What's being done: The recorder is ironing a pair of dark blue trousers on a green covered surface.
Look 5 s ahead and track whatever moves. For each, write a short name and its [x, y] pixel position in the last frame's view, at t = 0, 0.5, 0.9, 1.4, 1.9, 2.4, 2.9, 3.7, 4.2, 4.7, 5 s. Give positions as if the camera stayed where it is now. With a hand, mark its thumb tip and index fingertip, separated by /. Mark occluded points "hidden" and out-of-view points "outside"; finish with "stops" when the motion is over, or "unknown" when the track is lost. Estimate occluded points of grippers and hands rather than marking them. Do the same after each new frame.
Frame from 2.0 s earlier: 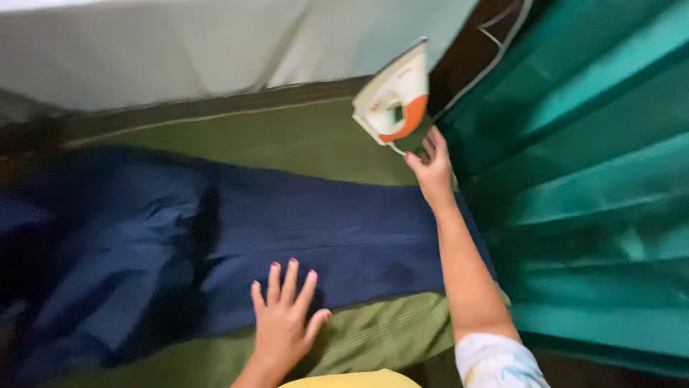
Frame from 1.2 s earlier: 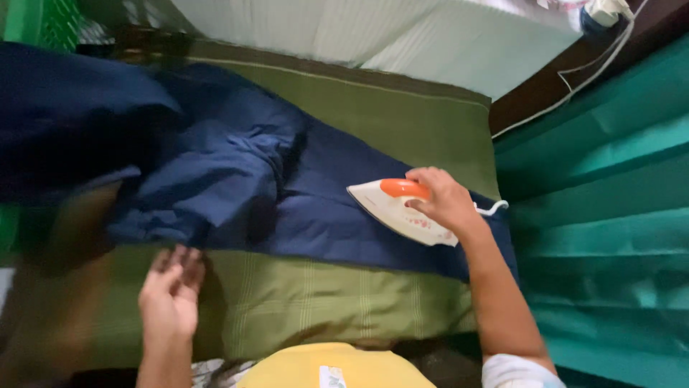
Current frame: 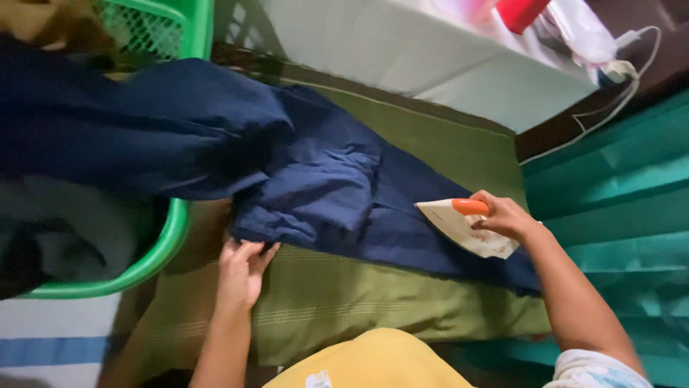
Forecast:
white iron with orange handle: [469, 226] [467, 240] [414, 235] [459, 261] [376, 238] [404, 249] [387, 245] [342, 237] [299, 240] [287, 240] [287, 245]
dark blue trousers: [312, 183] [299, 190] [292, 188] [332, 185] [324, 185] [310, 185] [302, 183] [282, 182] [286, 176] stops
left hand: [264, 245]/[248, 227] [221, 246]/[201, 227] [182, 246]/[174, 228] [307, 252]/[304, 216] [303, 152]/[304, 143] [331, 264]/[345, 254] [271, 226]/[275, 220] [193, 233]/[178, 246] [199, 220]/[194, 214] [201, 218]/[191, 212] [196, 218]/[188, 212]
right hand: [472, 228]/[469, 205] [481, 239]/[481, 228] [434, 232]/[431, 220] [472, 257]/[471, 246] [390, 231]/[392, 222] [420, 242]/[423, 232] [405, 239]/[403, 227] [346, 232]/[339, 211] [307, 236]/[304, 215] [295, 237]/[295, 215] [295, 246]/[296, 228]

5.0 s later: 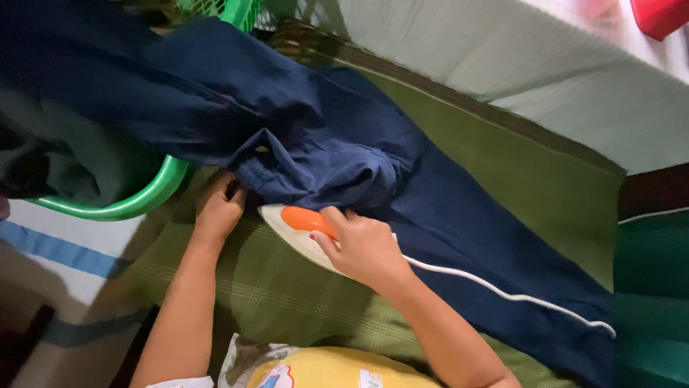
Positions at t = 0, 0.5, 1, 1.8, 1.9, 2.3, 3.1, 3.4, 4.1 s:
white iron with orange handle: [312, 235] [324, 237] [405, 253] [314, 236] [309, 231] [313, 227] [403, 252] [364, 248] [379, 269]
dark blue trousers: [339, 162] [342, 167] [340, 165] [342, 165] [341, 162] [337, 163] [351, 177] [345, 173] [342, 172]
left hand: [246, 184]/[242, 176] [263, 196]/[252, 178] [272, 191]/[258, 179] [248, 186]/[241, 175] [246, 186]/[241, 176] [249, 189]/[238, 183] [238, 199]/[230, 190] [235, 197]/[230, 189] [239, 189]/[236, 181]
right hand: [317, 239]/[325, 221] [325, 239]/[336, 223] [412, 253]/[418, 232] [321, 238]/[332, 221] [316, 234]/[327, 216] [320, 229]/[333, 213] [407, 253]/[416, 234] [361, 243]/[372, 229] [385, 273]/[397, 260]

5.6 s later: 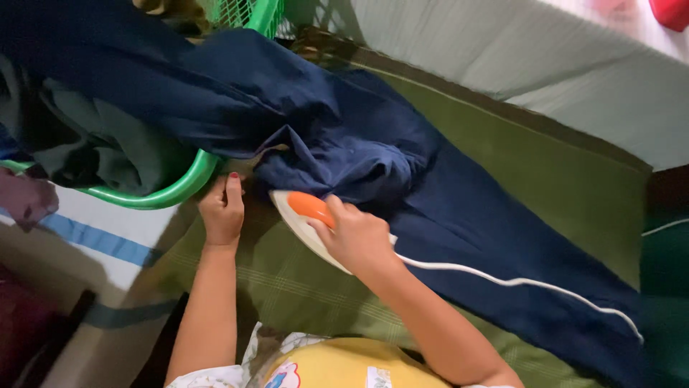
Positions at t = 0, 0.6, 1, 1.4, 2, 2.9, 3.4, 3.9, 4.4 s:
white iron with orange handle: [319, 225] [352, 242] [426, 276] [458, 274] [346, 235] [433, 238] [488, 236] [475, 246] [459, 189]
dark blue trousers: [361, 162] [361, 170] [362, 175] [363, 177] [360, 169] [361, 175] [388, 173] [380, 179] [411, 174]
left hand: [235, 174]/[243, 188] [267, 189]/[257, 185] [264, 189]/[251, 184] [263, 193]/[256, 190] [265, 188]/[262, 176] [253, 197]/[254, 182] [296, 156]/[313, 148] [428, 153]/[432, 129] [409, 213]/[414, 211]
right hand: [312, 225]/[331, 210] [351, 241]/[370, 229] [429, 283]/[448, 266] [464, 274]/[480, 262] [346, 239]/[366, 226] [421, 235]/[456, 232] [483, 230]/[516, 227] [487, 247]/[502, 229] [470, 183]/[487, 176]

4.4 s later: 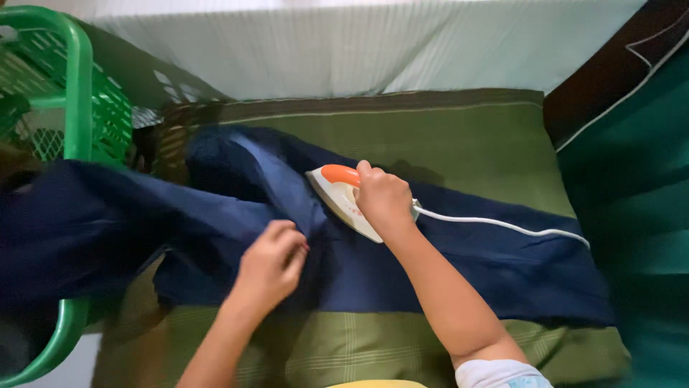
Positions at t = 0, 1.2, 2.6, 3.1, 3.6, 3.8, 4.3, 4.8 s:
white iron with orange handle: [351, 199] [305, 137] [338, 155] [314, 142] [317, 153] [380, 189] [394, 183] [310, 141]
dark blue trousers: [285, 216] [292, 234] [298, 237] stops
left hand: [302, 250]/[304, 247] [200, 149]/[202, 153] [196, 148]/[192, 152] [198, 147]/[193, 151] [203, 150]/[196, 152] [200, 150]/[191, 152] [206, 147]/[204, 145] [211, 149]/[208, 155]
right hand: [358, 190]/[367, 178] [312, 127]/[318, 117] [345, 145]/[348, 133] [323, 134]/[327, 121] [330, 142]/[330, 133] [395, 182]/[394, 162] [414, 174]/[413, 164] [328, 135]/[326, 122]

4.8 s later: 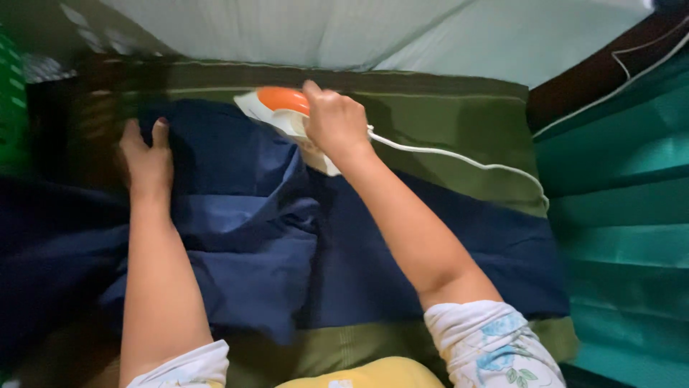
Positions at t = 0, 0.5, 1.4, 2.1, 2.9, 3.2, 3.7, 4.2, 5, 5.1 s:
white iron with orange handle: [295, 123] [447, 218] [401, 257] [358, 241] [365, 259] [332, 177] [272, 99] [383, 183] [378, 227] [401, 241]
left hand: [161, 120]/[156, 126] [173, 128]/[116, 97] [133, 328]/[111, 326] [144, 287]/[115, 297] [134, 297]/[113, 300] [136, 296]/[113, 304] [138, 296]/[117, 303] [121, 297]/[104, 299] [114, 296]/[102, 298] [120, 294]/[104, 297]
right hand: [317, 118]/[315, 102] [469, 216]/[476, 207] [428, 255]/[428, 239] [377, 231]/[374, 217] [384, 253]/[388, 240] [340, 163]/[345, 153] [297, 89]/[297, 70] [403, 173]/[406, 159] [405, 219]/[397, 204] [434, 234]/[427, 220]

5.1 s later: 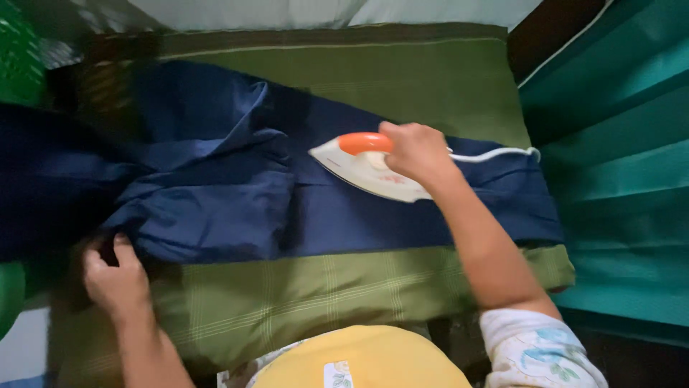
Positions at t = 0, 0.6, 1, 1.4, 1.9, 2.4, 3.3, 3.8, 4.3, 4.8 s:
white iron with orange handle: [370, 166] [344, 203] [412, 229] [333, 239] [419, 238] [319, 211] [322, 141] [267, 75] [413, 132] [369, 164]
left hand: [119, 236]/[105, 242] [117, 242]/[107, 238] [118, 241]/[112, 235] [117, 241]/[112, 237] [114, 243]/[111, 240] [115, 246]/[112, 242] [118, 251]/[113, 245] [116, 249]/[111, 247] [109, 248]/[105, 255] [107, 255]/[98, 247]
right hand: [399, 155]/[392, 144] [369, 197]/[364, 187] [440, 235]/[437, 215] [358, 240]/[349, 233] [453, 239]/[453, 234] [347, 204]/[339, 201] [339, 131]/[341, 120] [290, 65]/[282, 53] [435, 126]/[438, 114] [397, 155]/[388, 147]

